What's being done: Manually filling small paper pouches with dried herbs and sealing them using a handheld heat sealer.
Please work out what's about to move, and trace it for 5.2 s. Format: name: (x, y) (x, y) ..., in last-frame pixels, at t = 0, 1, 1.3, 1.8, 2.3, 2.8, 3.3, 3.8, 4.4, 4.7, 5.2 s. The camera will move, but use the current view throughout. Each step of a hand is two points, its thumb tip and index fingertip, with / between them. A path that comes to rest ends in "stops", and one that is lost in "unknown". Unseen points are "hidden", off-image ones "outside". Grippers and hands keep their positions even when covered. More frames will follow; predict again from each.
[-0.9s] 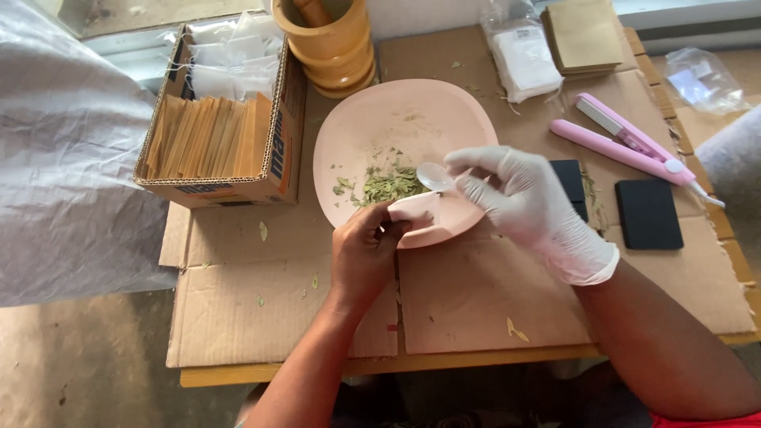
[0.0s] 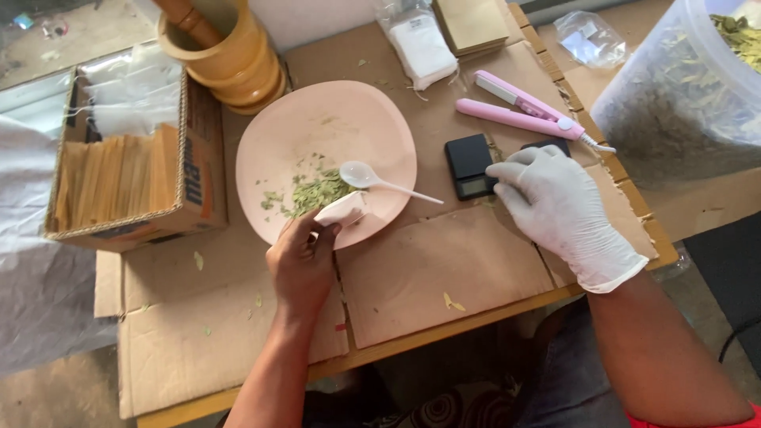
small white tea pouch: (342, 212) (342, 213) (342, 213) (340, 214) (342, 213) (342, 213) (341, 208) (463, 163) (477, 147) (476, 138) (472, 140)
left hand: (336, 223)/(325, 220) (335, 225)/(323, 214) (333, 226)/(322, 213) (333, 226)/(322, 215) (334, 226)/(324, 215) (335, 225)/(325, 214) (336, 223)/(327, 221) (448, 183)/(442, 171) (459, 159)/(460, 137) (460, 156)/(450, 123) (454, 154)/(440, 111)
right hand: (500, 188)/(493, 175) (499, 193)/(492, 182) (502, 189)/(496, 178) (515, 181)/(502, 168) (515, 183)/(501, 168) (513, 184)/(502, 168) (505, 171)/(498, 151) (476, 165)/(475, 130) (490, 141)/(489, 103) (484, 136)/(490, 88) (481, 138)/(476, 103)

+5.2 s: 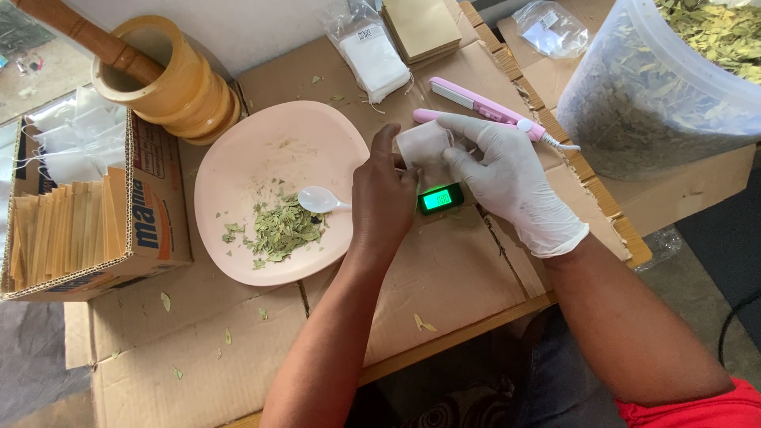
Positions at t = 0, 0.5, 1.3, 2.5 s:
left hand: (412, 169)/(394, 126) (398, 168)/(371, 122) (273, 240)/(269, 231) (279, 242)/(276, 234)
right hand: (436, 151)/(426, 116) (438, 149)/(422, 119) (452, 153)/(435, 123) (437, 154)/(424, 124)

